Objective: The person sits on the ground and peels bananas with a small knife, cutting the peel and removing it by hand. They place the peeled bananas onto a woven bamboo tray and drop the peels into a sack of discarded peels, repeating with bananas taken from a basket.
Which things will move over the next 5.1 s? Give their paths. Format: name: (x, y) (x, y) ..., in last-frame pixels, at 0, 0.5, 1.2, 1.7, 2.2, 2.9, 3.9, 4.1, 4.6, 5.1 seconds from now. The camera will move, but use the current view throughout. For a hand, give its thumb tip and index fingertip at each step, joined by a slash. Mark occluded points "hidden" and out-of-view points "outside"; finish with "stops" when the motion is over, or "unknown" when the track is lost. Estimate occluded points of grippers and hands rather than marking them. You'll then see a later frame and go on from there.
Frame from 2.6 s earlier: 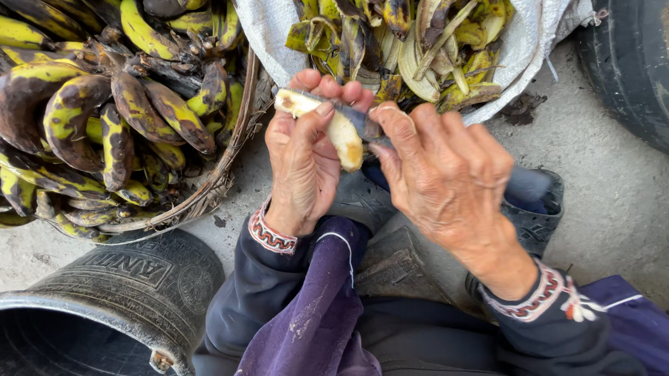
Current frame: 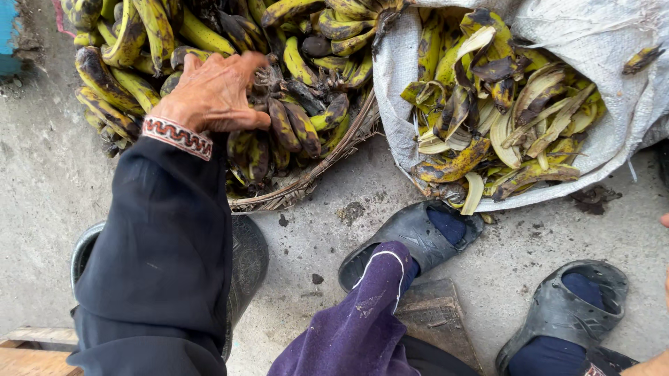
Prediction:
small knife with dark handle: hidden hidden hidden (540, 185) (477, 168) (457, 160) (628, 180) (575, 180) (471, 179) (515, 169)
plump yellow banana: hidden hidden (243, 125) (229, 126) (357, 104) (442, 174) (308, 117) (363, 123) (429, 162) (436, 188)
dark banana bunch stalk: (267, 81) (234, 81) (218, 77) (224, 92) stops
narrow strip of banana peel: hidden hidden hidden hidden hidden hidden (531, 130) (539, 105) (534, 94) (534, 94)
left hand: (283, 122)/(277, 62) (249, 87)/(243, 70) (247, 141)/(247, 99) (236, 137)/(222, 106) (361, 118)/(363, 83) (443, 196)/(439, 152) (284, 110)/(304, 91) (350, 123)/(351, 103) (437, 175)/(430, 129) (454, 206)/(447, 158)

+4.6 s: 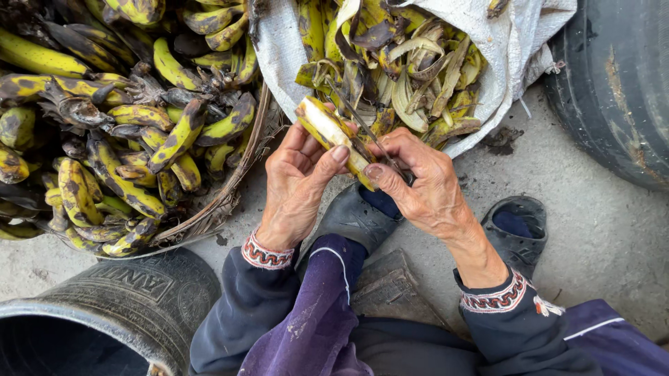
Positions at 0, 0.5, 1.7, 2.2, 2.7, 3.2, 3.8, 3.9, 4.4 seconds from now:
small knife with dark handle: (378, 146) (419, 126) hidden (334, 191) (328, 197) (313, 181) (318, 173) (318, 168) (305, 143)
plump yellow banana: (334, 139) (350, 163) (293, 143) (275, 137) (285, 146) (318, 167) (339, 183) (342, 188) (341, 195)
wide yellow-green banana peel: hidden (369, 157) (359, 79) stops
left hand: (343, 151)/(329, 104) (368, 178)/(353, 130) (241, 112)/(258, 91) (221, 112)/(233, 90) (233, 117)/(246, 100) (273, 131)/(291, 117) (304, 140)/(322, 132) (308, 142)/(328, 136) (340, 157)/(329, 142)
right hand: (367, 170)/(373, 153) (392, 150)/(399, 147) (411, 158)/(396, 127) (369, 214)/(357, 189) (365, 215)/(356, 192) (355, 204)/(353, 182) (361, 197)/(361, 174) (362, 194)/(362, 171) (357, 188)/(361, 161)

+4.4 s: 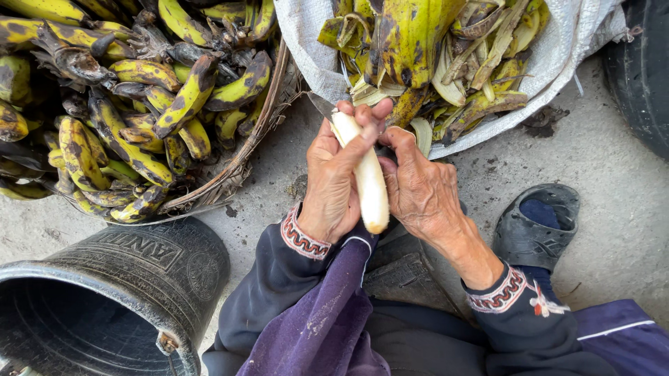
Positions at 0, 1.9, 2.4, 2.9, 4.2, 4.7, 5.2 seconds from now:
small knife with dark handle: (325, 109) hidden hidden (462, 139) hidden outside (480, 15)
dark banana bunch stalk: (77, 66) (77, 66) (54, 73) (19, 33) (283, 89) (241, 16) (273, 50)
small blackened banana: hidden hidden hidden hidden (394, 126) outside (379, 41)
slender mottled yellow-green banana: (123, 144) (123, 144) (110, 137) (122, 81) (436, 190) (454, 23) (454, 23)
left hand: (366, 125)/(354, 107) (23, 60)/outside (51, 103)/(17, 59) (23, 68)/outside (297, 110)/(285, 88) outside/(216, 1) (243, 25)/(246, 35)

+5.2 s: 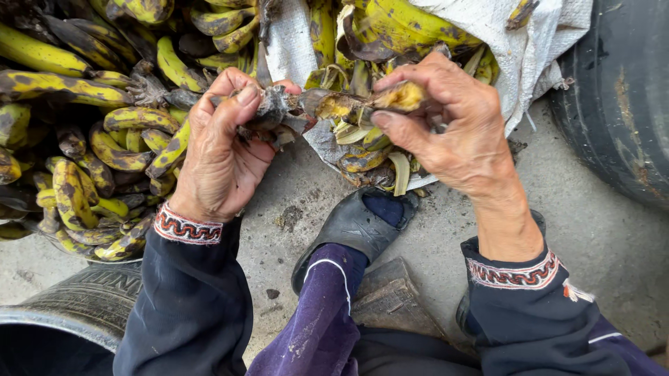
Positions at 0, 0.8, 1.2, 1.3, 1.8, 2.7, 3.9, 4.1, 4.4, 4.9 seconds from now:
small knife with dark handle: (440, 83) (454, 121) (367, 142) (365, 145) (387, 126) (375, 141) (456, 118) (478, 122) (458, 158) (363, 152)
dark banana bunch stalk: (272, 109) (205, 61) stops
small blackened banana: (361, 103) (350, 134) (363, 139) (368, 139) (371, 156) (335, 144) (348, 175) (339, 161) (315, 135) (330, 141)
wide blackened banana peel: hidden hidden hidden hidden hidden hidden (379, 152) (395, 130) (406, 71) (370, 25)
left hand: (248, 92)/(249, 99) (338, 123)/(347, 91) (374, 163)/(363, 118) (375, 165)/(365, 120) (376, 173)/(370, 136) (318, 135)/(319, 106) (336, 155)/(344, 121) (310, 142)/(320, 113) (280, 127)/(292, 119) (296, 138)/(306, 133)
right hand: (378, 119)/(390, 89) (416, 170)/(410, 119) (404, 181)/(397, 120) (401, 178)/(399, 118) (413, 165)/(391, 143) (364, 164)/(366, 137) (413, 151)/(400, 148) (437, 140)/(423, 137) (456, 99)/(442, 88) (380, 173)/(374, 124)

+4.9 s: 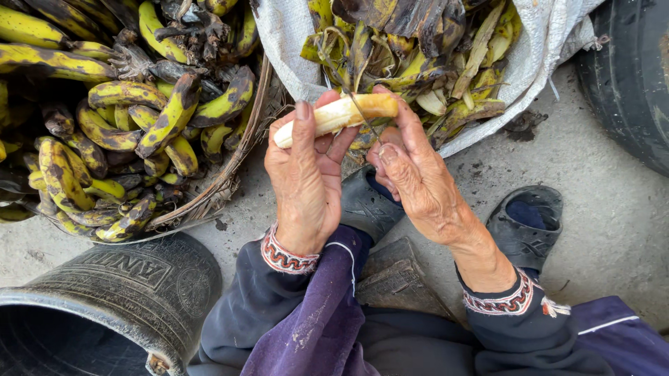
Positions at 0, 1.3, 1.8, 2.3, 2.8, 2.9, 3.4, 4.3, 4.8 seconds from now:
small knife with dark handle: (370, 127) (427, 74) (345, 148) (335, 151) (321, 151) (321, 148) (334, 149) (546, 208) outside
small blackened banana: (334, 115) (357, 114) (275, 101) (286, 107) (320, 125) (324, 128) (322, 129) (334, 128) hidden
orange banana tip: (380, 106) (393, 61) stops
left hand: (298, 113)/(310, 107) (351, 129)/(353, 92) (230, 76)/(254, 47) (237, 84)/(258, 55) (282, 93)/(309, 74) (285, 99)/(313, 78) (285, 111)/(308, 81) (312, 125)/(324, 82) (342, 119)/(314, 76)
right hand: (389, 150)/(382, 96) (390, 111)/(391, 95) (380, 173)/(368, 147) (361, 184)/(351, 159) (360, 178)/(361, 151) (360, 177)/(363, 149) (360, 170)/(362, 144) (361, 172)/(380, 136) outside

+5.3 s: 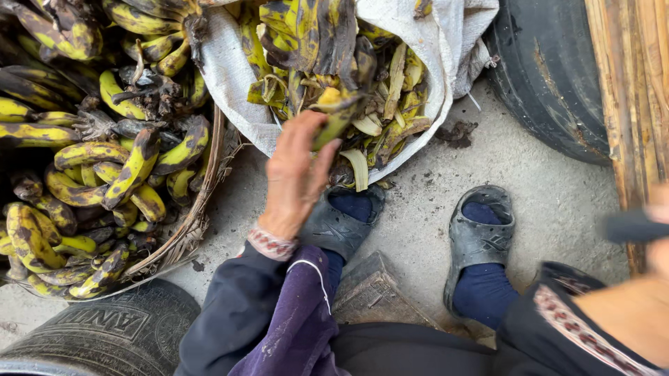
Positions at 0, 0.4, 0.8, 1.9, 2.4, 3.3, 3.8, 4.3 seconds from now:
small knife with dark handle: (632, 227) (390, 131) (319, 133) (361, 124) (396, 109) (374, 109) (396, 112) (431, 108)
slender mottled yellow-green banana: (337, 117) (269, 130) (297, 146) (277, 144) (239, 134) (309, 151) (323, 161) (309, 176)
narrow strip of banana peel: hidden hidden hidden (334, 146) (356, 119) hidden hidden hidden
wide banana peel with pale inside: hidden hidden hidden hidden hidden (326, 148) (342, 148) (350, 140)
left hand: (334, 140)/(319, 114) (220, 105)/(239, 84) (316, 139)/(308, 109) (266, 134)/(267, 115) (203, 126)/(213, 106) (284, 146)/(304, 117) (333, 175)/(302, 117) (305, 165)/(300, 122)
right hand: outside/(668, 138) (398, 142)/(402, 126) (354, 162)/(340, 110) (382, 161)/(368, 137) (360, 154)/(353, 122) (353, 150)/(350, 151) (368, 151)/(367, 149) (386, 138)/(383, 137)

